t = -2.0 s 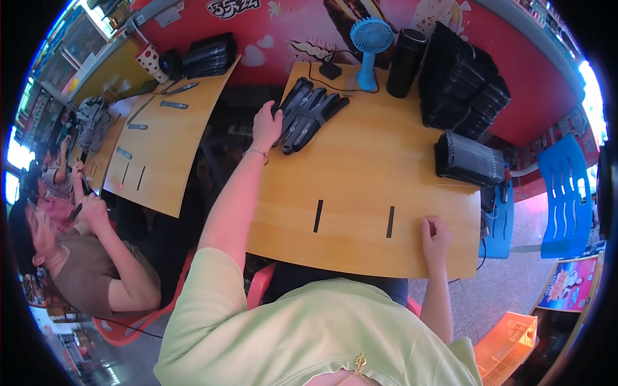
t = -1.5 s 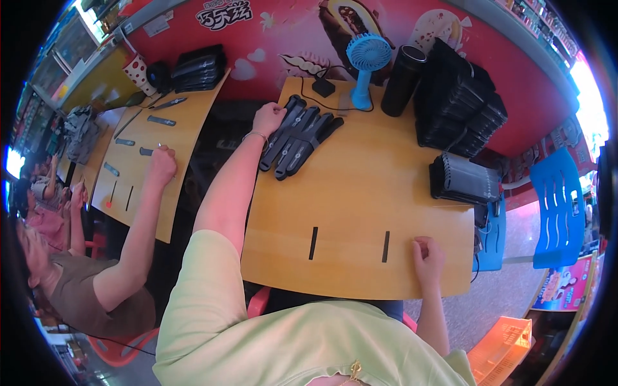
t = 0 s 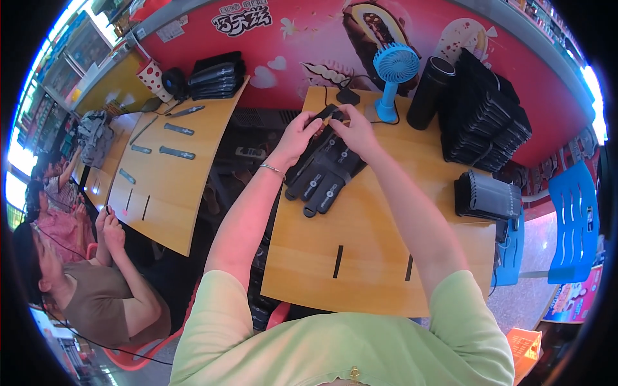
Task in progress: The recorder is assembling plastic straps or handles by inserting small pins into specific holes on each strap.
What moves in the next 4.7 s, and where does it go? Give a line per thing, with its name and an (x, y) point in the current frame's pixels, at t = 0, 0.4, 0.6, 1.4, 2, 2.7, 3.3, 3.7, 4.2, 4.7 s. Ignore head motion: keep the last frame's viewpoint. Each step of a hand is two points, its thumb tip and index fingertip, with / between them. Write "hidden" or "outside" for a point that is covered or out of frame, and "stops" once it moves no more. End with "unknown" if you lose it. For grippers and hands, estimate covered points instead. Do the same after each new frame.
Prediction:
banded bundle of black straps: (327, 169) (324, 176) (321, 177) (318, 161) (349, 167) (340, 183) (334, 182) (340, 188) (345, 201) (334, 142)
stack of black logo straps: hidden hidden hidden hidden hidden hidden (263, 131) (232, 122) (232, 150) (259, 157)
stack of black logo straps: hidden hidden hidden hidden (252, 142) (321, 142) (254, 145) (235, 144) (225, 181) (250, 188)
left hand: (324, 120)/(326, 118) (332, 117)/(325, 118) (303, 104)/(304, 110) (260, 118)/(276, 122) (229, 114)/(244, 119) (344, 155)/(337, 141) (263, 114)/(259, 113) (223, 107)/(224, 110) (236, 142)/(236, 134) (253, 147)/(259, 139)
right hand: (332, 119)/(338, 110) (328, 124)/(338, 118) (324, 125)/(335, 120) (337, 153)/(346, 145) (375, 187)/(386, 184) (342, 183)/(354, 140) (331, 202)/(334, 154) (336, 208)/(342, 164) (372, 217)/(346, 173) (332, 162)/(331, 123)

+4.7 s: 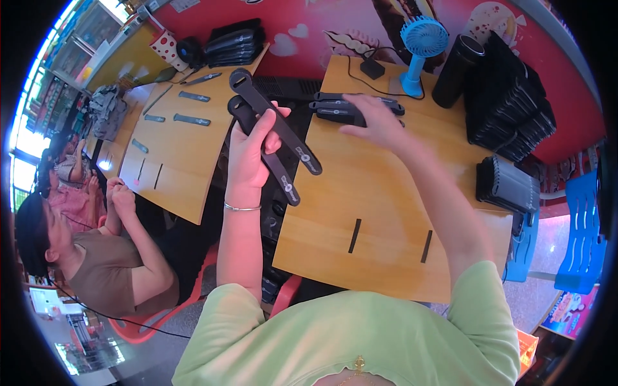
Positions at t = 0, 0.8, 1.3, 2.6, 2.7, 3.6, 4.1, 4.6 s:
stack of black logo straps: (276, 121) (345, 144) (349, 149) (347, 139) stops
stack of black logo straps: (266, 152) (298, 195) (278, 198) (309, 207) (316, 210) (377, 259) (357, 234) (342, 209)
thin wooden pin: hidden hidden hidden hidden hidden hidden (479, 203) (456, 239)
left hand: (271, 109)/(276, 101) (301, 154)/(307, 150) (271, 158)/(282, 155) (289, 169)/(305, 161) (297, 173)/(311, 165) (358, 272)/(374, 265) (345, 258)/(363, 242) (355, 245)/(360, 217)
right hand: (352, 130)/(353, 90) (374, 164)/(374, 149) (378, 159)/(379, 145) (355, 175)/(356, 158) (351, 198)/(350, 179) (424, 234)/(421, 219) (487, 221)/(488, 205) (464, 241)/(462, 234)

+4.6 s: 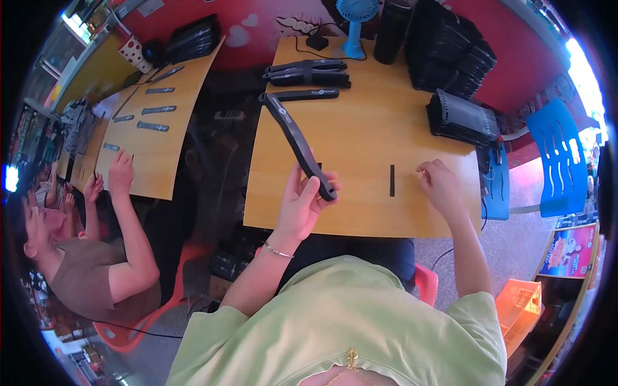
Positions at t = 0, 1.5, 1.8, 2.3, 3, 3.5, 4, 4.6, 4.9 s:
stack of black logo straps: (299, 145) (263, 204) (283, 222) (299, 231) (296, 226) (293, 220) (265, 131) (280, 133) (305, 137)
thin wooden pin: (421, 173) (336, 183) (331, 179) (326, 177) (325, 172) (319, 158) (318, 159) (319, 165) (323, 166)
left hand: (317, 175)/(318, 153) (322, 180)/(309, 160) (322, 176)/(310, 163) (319, 175)/(312, 167) (317, 171)/(310, 162) (321, 175)/(312, 161) (314, 164)/(304, 141) (323, 175)/(311, 147) (322, 186)/(327, 166)
right hand: (429, 173)/(426, 168) (351, 192)/(345, 184) (347, 184)/(342, 179) (338, 181)/(329, 181) (334, 178)/(325, 175) (332, 169)/(326, 159) (330, 169)/(326, 164) (337, 170)/(334, 168) (347, 170)/(341, 159)

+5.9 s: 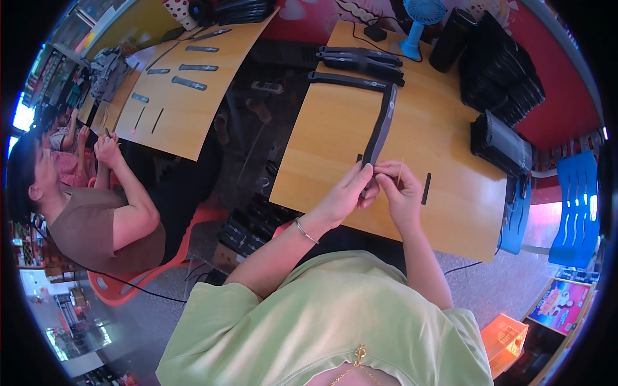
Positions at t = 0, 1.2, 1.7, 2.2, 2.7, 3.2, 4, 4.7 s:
stack of black logo straps: (380, 132) (338, 199) (310, 177) (331, 161) (337, 146) (337, 135) (309, 143) (302, 171)
thin wooden pin: (400, 172) (485, 114) (463, 125) (435, 161) (447, 150) (447, 152) (381, 176) (383, 167)
single black strap: (377, 177) (425, 150) (459, 107) (437, 121) (460, 119) (467, 130) stops
left hand: (369, 161)/(381, 173) (301, 215)/(309, 231) (283, 203)/(298, 219) (319, 189)/(334, 196) (343, 180)/(358, 174) (361, 177)/(370, 161) (370, 170)/(367, 148) (372, 178)/(367, 156)
right hand: (380, 174)/(379, 168) (470, 119)/(466, 119) (468, 129)/(470, 122) (437, 163)/(442, 150) (451, 156)/(458, 146) (452, 159)/(455, 147) (394, 189)/(391, 169) (395, 184)/(394, 168)

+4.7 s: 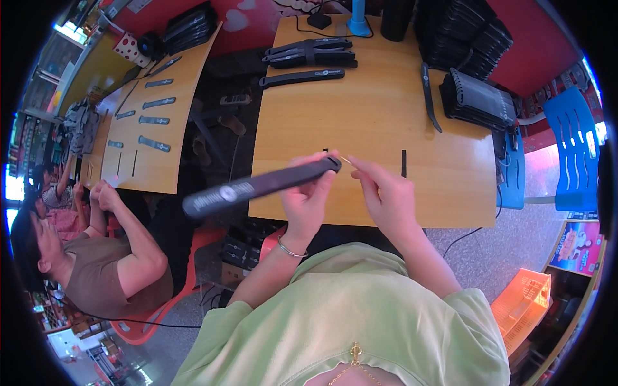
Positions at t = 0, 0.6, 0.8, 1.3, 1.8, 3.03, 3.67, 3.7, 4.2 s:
stack of black logo straps: (264, 184) (264, 189) (279, 213) (286, 212) (262, 146) (290, 116) (300, 123) (298, 123) (347, 132)
thin wooden pin: (346, 160) (340, 169) (343, 172) (335, 162) (326, 152) (328, 155) (331, 177) (332, 175) (358, 167)
left hand: (337, 173)/(326, 153) (331, 169)/(318, 150) (332, 169)/(321, 154) (324, 161)/(316, 149) (321, 160)/(312, 137) (327, 172)/(326, 143) (324, 194)/(333, 168) (323, 188)/(331, 165) (337, 168)/(349, 170)
right hand: (364, 174)/(357, 158) (362, 178)/(355, 164) (354, 180)/(347, 170) (344, 165)/(339, 167) (339, 162)/(339, 151) (345, 156)/(341, 153) (361, 183)/(350, 170) (361, 183)/(352, 167) (346, 176)/(343, 162)

